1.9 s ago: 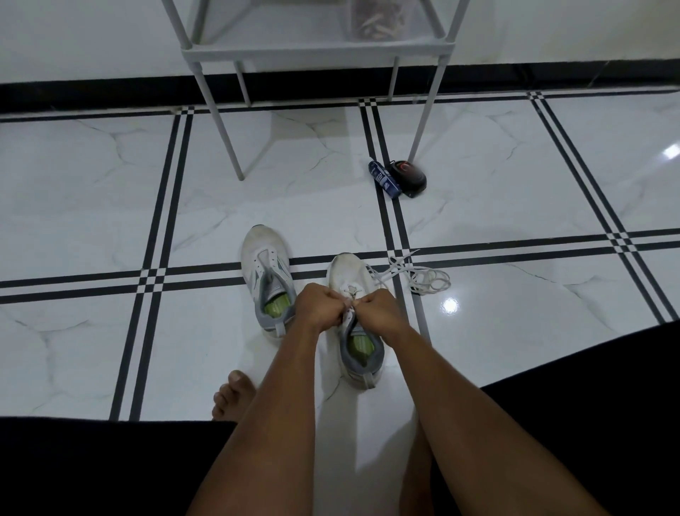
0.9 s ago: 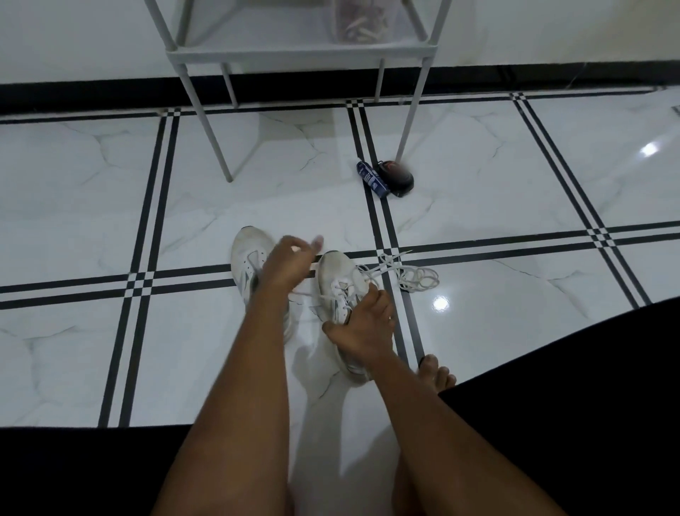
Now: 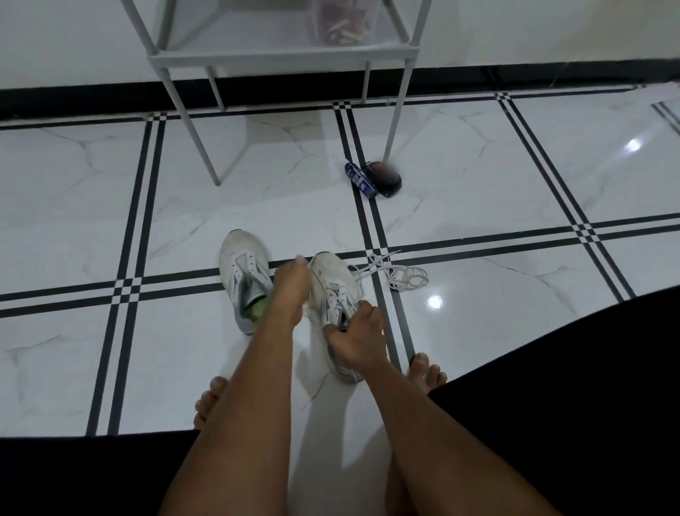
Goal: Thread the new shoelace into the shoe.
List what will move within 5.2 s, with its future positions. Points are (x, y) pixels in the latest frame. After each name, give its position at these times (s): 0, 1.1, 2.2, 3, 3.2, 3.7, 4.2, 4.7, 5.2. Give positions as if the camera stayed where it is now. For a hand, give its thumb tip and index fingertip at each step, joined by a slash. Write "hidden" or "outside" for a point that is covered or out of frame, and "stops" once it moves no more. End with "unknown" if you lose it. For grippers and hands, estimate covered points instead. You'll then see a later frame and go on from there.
white shoelace: (322, 287) (343, 295) (351, 291) (346, 292) (347, 290) (339, 291) (351, 262) (337, 284) (355, 262)
left hand: (306, 263)/(312, 274) (339, 299)/(341, 300) (343, 305)/(339, 302) (336, 299)/(340, 291) (340, 294)/(344, 287) (327, 299)/(323, 311) (325, 305)/(323, 310) stops
right hand: (328, 327)/(358, 309) (353, 301)/(352, 308) (353, 299)/(350, 305) (356, 296)/(354, 302) (355, 296)/(351, 300) (349, 294)/(345, 299) (375, 231)/(376, 253) (340, 291)/(343, 300) (355, 208)/(351, 218)

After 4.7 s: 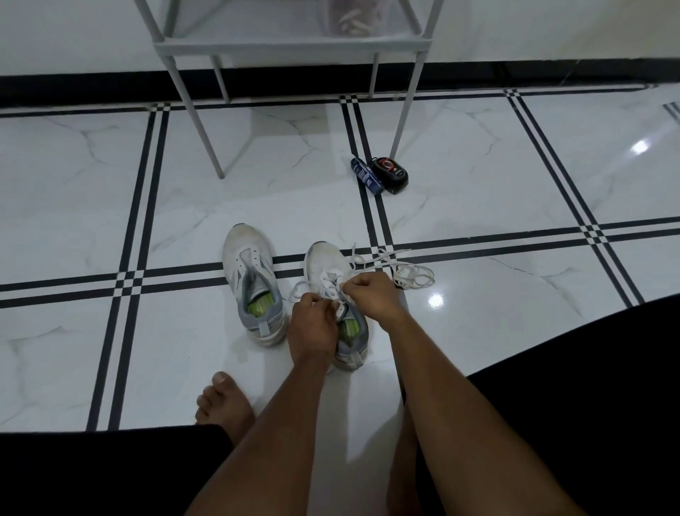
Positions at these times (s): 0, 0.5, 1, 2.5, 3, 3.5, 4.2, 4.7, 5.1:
white shoelace: (342, 281) (362, 259) (344, 279) (361, 250) (354, 285) (335, 290) (334, 287) (331, 283) (337, 280)
left hand: (331, 304)/(327, 309) (330, 303)/(327, 305) (331, 304)/(328, 301) (362, 256)/(365, 274) (342, 312)/(338, 311) (320, 311)/(329, 308) (323, 305)/(329, 308) (305, 276)/(314, 282) (329, 294)/(329, 301)
right hand: (345, 288)/(348, 297) (364, 204)/(359, 214) (340, 285)/(352, 308) (371, 207)/(363, 213) (368, 250)/(361, 256) (336, 308)/(334, 311) (340, 304)/(344, 307) (321, 323)/(363, 296) (327, 322)/(366, 303)

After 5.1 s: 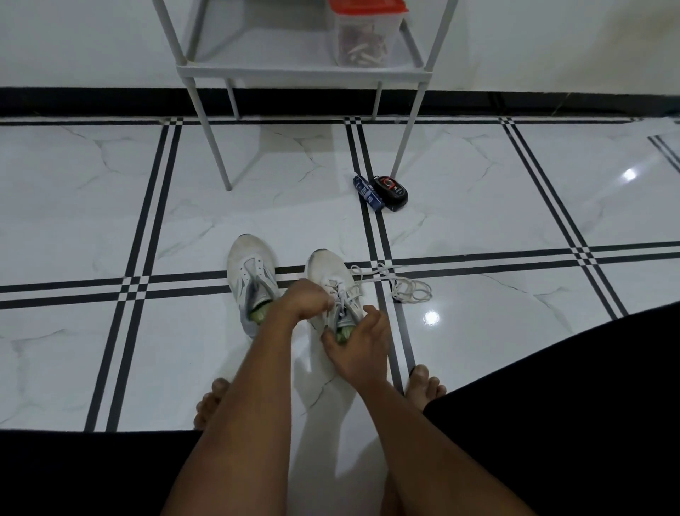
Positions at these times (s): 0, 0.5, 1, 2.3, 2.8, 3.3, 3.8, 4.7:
white shoelace: (338, 291) (336, 292) (334, 289) (349, 245) (365, 223) (349, 244) (336, 286) (346, 277)
left hand: (330, 304)/(329, 311) (323, 296)/(317, 310) (327, 267)/(314, 286) (334, 160)/(353, 180) (369, 99)/(378, 123) (333, 152)/(326, 142) (333, 300)/(333, 316) (332, 273)/(340, 286)
right hand: (327, 332)/(365, 315) (329, 329)/(358, 320) (351, 300)/(357, 308) (370, 168)/(359, 182) (399, 116)/(401, 142) (379, 139)/(395, 125) (352, 301)/(361, 321) (341, 263)/(338, 270)

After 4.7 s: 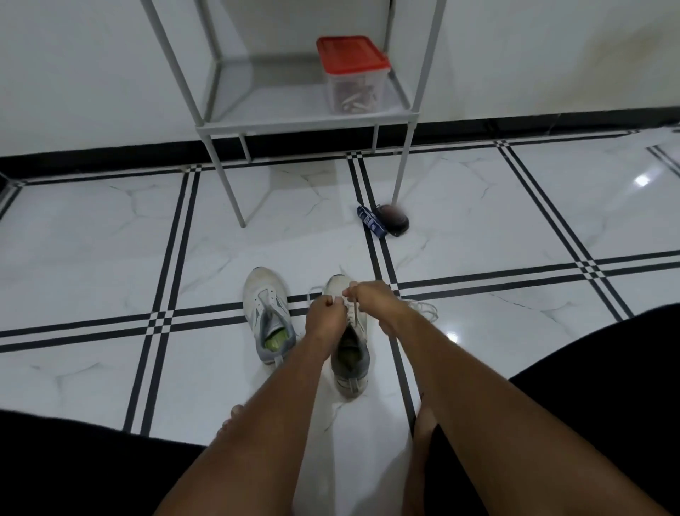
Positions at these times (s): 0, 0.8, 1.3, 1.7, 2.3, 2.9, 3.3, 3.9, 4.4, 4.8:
white shoelace: (351, 303) (353, 258) (352, 246) (360, 239) (365, 263) (347, 316) (348, 304) (352, 302) (355, 304) (353, 309)
left hand: (337, 300)/(345, 311) (345, 152)/(353, 172) (349, 149)/(348, 154) (362, 142)/(364, 150) (327, 195)/(333, 196) (344, 328)/(344, 333) (363, 252)/(373, 261) (357, 310)/(350, 301) (363, 321)/(355, 309) (359, 321)/(346, 327)
right hand: (345, 291)/(343, 297) (372, 157)/(361, 173) (365, 143)/(363, 147) (373, 141)/(371, 144) (374, 204)/(370, 206) (354, 335)/(359, 342) (346, 305)/(344, 313) (360, 288)/(355, 295) (359, 302)/(358, 297) (363, 306)/(364, 304)

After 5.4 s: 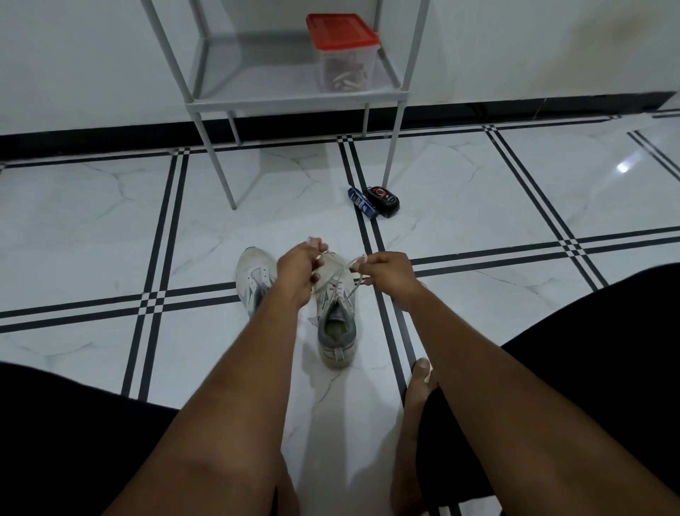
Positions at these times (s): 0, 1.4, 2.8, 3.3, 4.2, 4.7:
white shoelace: (336, 281) (339, 284) (340, 289) (343, 289) (334, 298) (335, 300)
left hand: (317, 246)/(324, 247) (336, 282)/(337, 283) (340, 284)/(333, 287) (342, 289)/(332, 299) (292, 284)/(297, 292) (311, 297)/(309, 299)
right hand: (357, 270)/(361, 272) (344, 275)/(343, 278) (342, 279)/(339, 285) (345, 288)/(344, 289) (372, 305)/(370, 308) (366, 301)/(365, 301)

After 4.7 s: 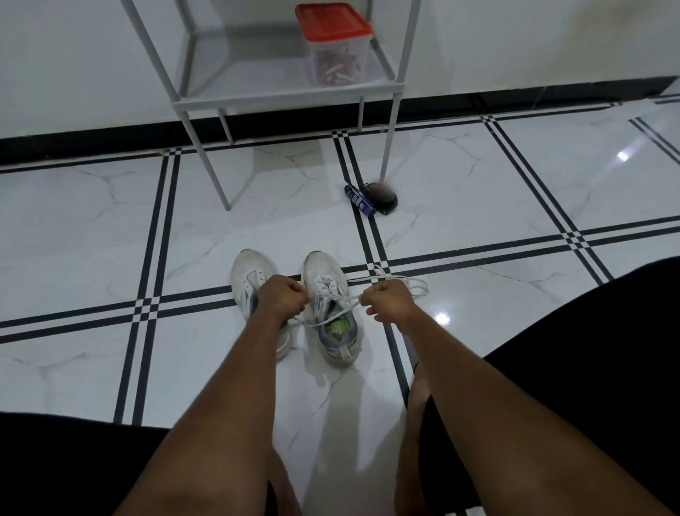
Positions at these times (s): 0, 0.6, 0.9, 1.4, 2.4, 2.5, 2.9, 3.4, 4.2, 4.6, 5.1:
left hand: (309, 300)/(307, 302) (330, 301)/(326, 292) (325, 296)/(323, 304) (314, 302)/(311, 309) (329, 279)/(326, 278) (328, 277)/(327, 277) (333, 285)/(330, 282) (334, 280)/(329, 278) (332, 286)/(333, 285) (341, 286)/(332, 299) (333, 292)/(335, 296)
right hand: (365, 303)/(364, 303) (353, 281)/(352, 279) (346, 281)/(342, 277) (346, 282)/(334, 280) (341, 283)/(336, 287) (339, 283)/(335, 286) (338, 283)/(332, 286) (334, 282)/(331, 292) (339, 285)/(340, 287) stops

